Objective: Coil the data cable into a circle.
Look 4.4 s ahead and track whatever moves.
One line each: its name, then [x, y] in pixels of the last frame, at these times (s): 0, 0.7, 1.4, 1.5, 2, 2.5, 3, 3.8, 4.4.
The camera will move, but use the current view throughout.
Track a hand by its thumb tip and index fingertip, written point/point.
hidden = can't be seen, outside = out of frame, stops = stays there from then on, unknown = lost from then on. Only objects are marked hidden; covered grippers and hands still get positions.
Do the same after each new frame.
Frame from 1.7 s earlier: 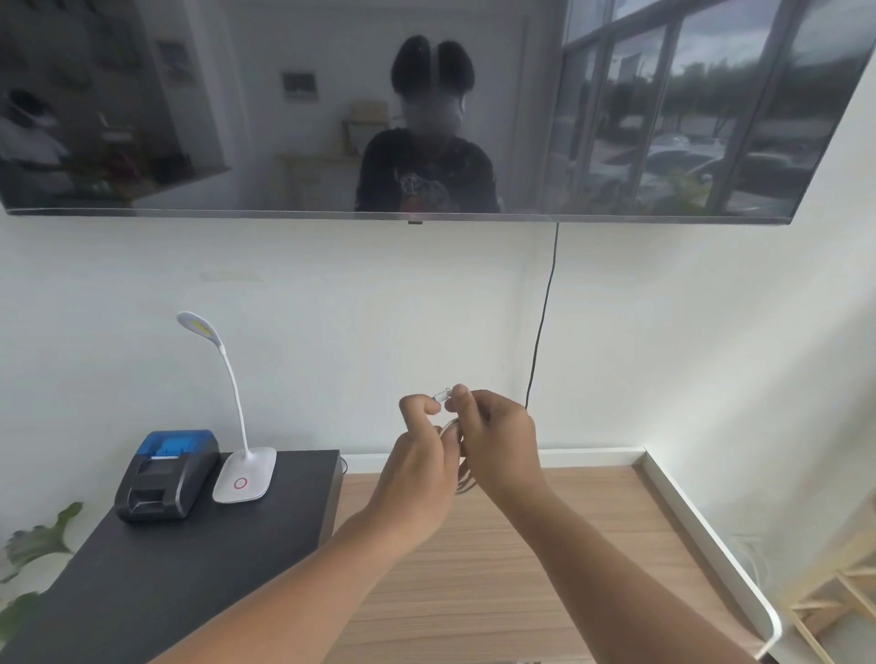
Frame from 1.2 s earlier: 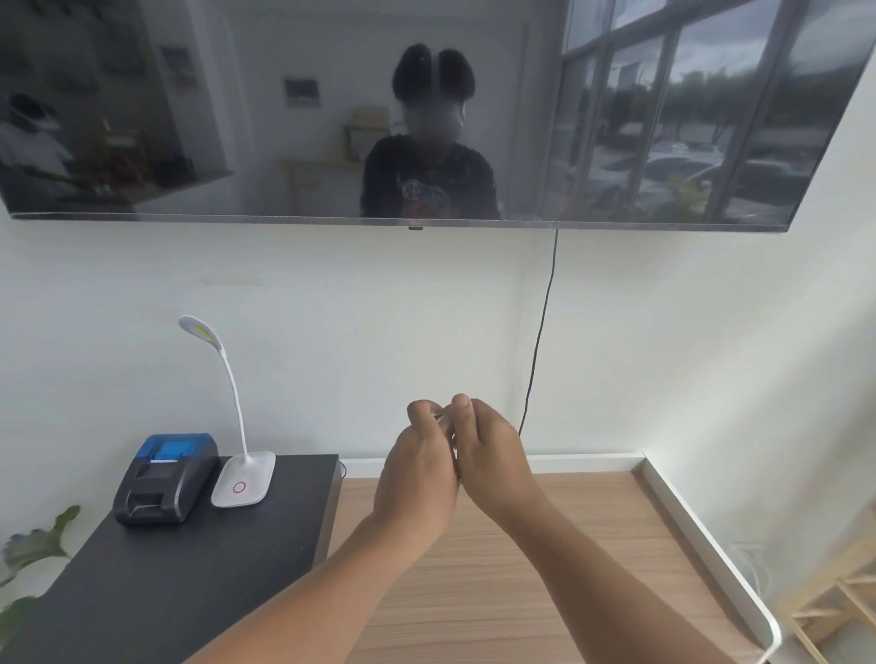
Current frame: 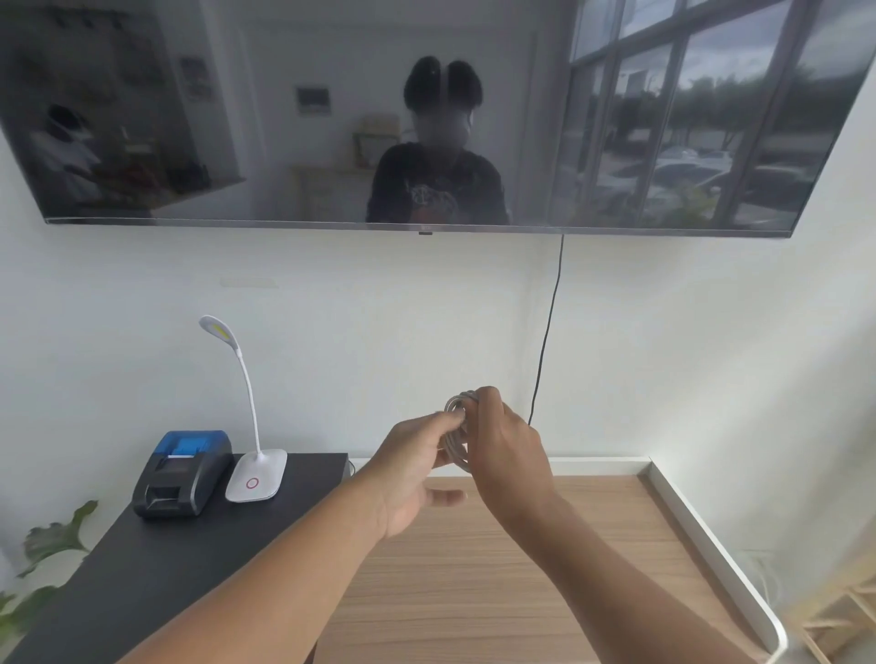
coiled grey data cable: [460, 430] [468, 424] [462, 419] [462, 421] [460, 408] [439, 417] [446, 419] [462, 485] [454, 469]
left hand: [461, 414]/[483, 433] [481, 410]/[462, 399] [462, 420]/[471, 416] [458, 411]/[464, 413] [439, 395]/[442, 393] [399, 394]/[409, 399] [406, 397]/[413, 401] [405, 483]/[416, 471] [433, 469]/[443, 453]
right hand: [465, 409]/[469, 413] [480, 413]/[475, 404] [480, 405]/[475, 404] [478, 401]/[475, 406] [479, 394]/[473, 402] [460, 400]/[441, 415] [478, 415]/[467, 437] [469, 464]/[457, 482] [467, 456]/[446, 468]

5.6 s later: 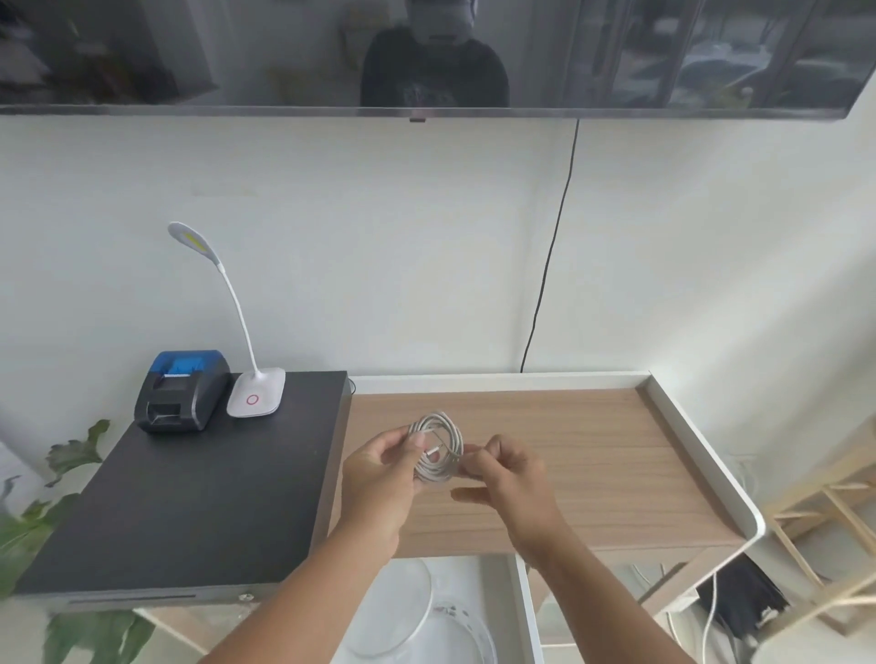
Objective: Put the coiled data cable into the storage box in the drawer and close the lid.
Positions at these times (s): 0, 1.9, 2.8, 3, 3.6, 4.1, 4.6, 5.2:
coiled grey data cable: [435, 446] [436, 662] stops
round translucent plastic lid: [387, 605] [387, 605] [380, 591] [382, 592] [435, 634] [437, 650] stops
left hand: [418, 436]/[417, 430] outside [360, 630]/[362, 658] [372, 635]/[361, 652] outside outside outside/[386, 635] [382, 648]/[364, 629]
right hand: [463, 460]/[486, 472] outside [426, 579]/[436, 583] [426, 588]/[427, 591] outside outside outside [476, 647]/[485, 615]

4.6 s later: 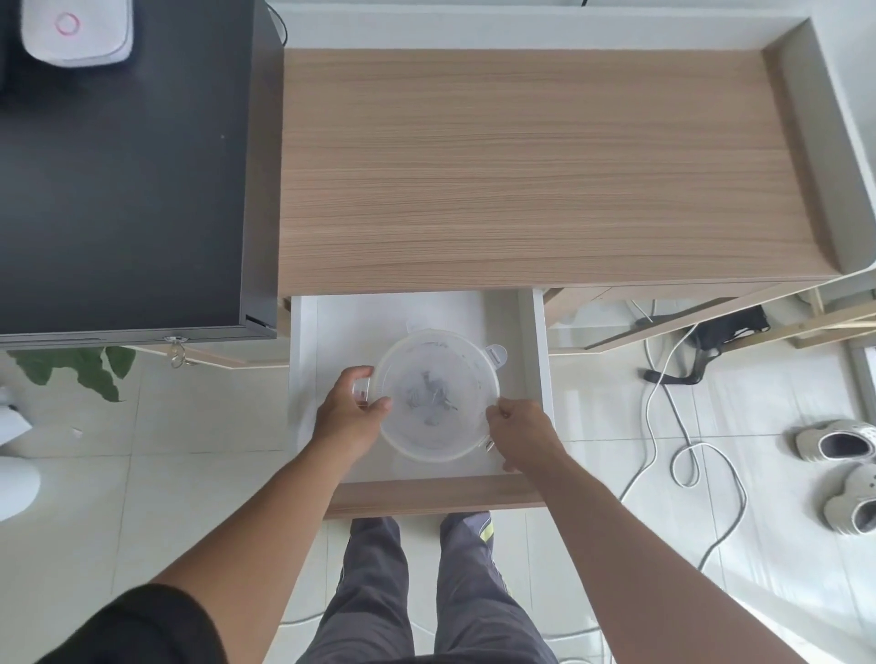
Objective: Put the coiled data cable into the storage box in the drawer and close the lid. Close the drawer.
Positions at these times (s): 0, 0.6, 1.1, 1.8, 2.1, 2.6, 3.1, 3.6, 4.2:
left hand: [388, 396]/[373, 368] [369, 382]/[346, 365] [377, 381]/[359, 367] [379, 389]/[355, 362] [400, 458]/[412, 381] [383, 459]/[412, 399] [419, 400]/[409, 368] [419, 375]/[418, 329] [278, 495]/[290, 499]
right hand: [498, 411]/[488, 429] [478, 381]/[489, 351] [478, 381]/[488, 358] [474, 379]/[492, 350] [466, 466]/[462, 385] [477, 437]/[462, 397] [471, 425]/[497, 382] [464, 428]/[469, 441] [558, 479]/[546, 502]

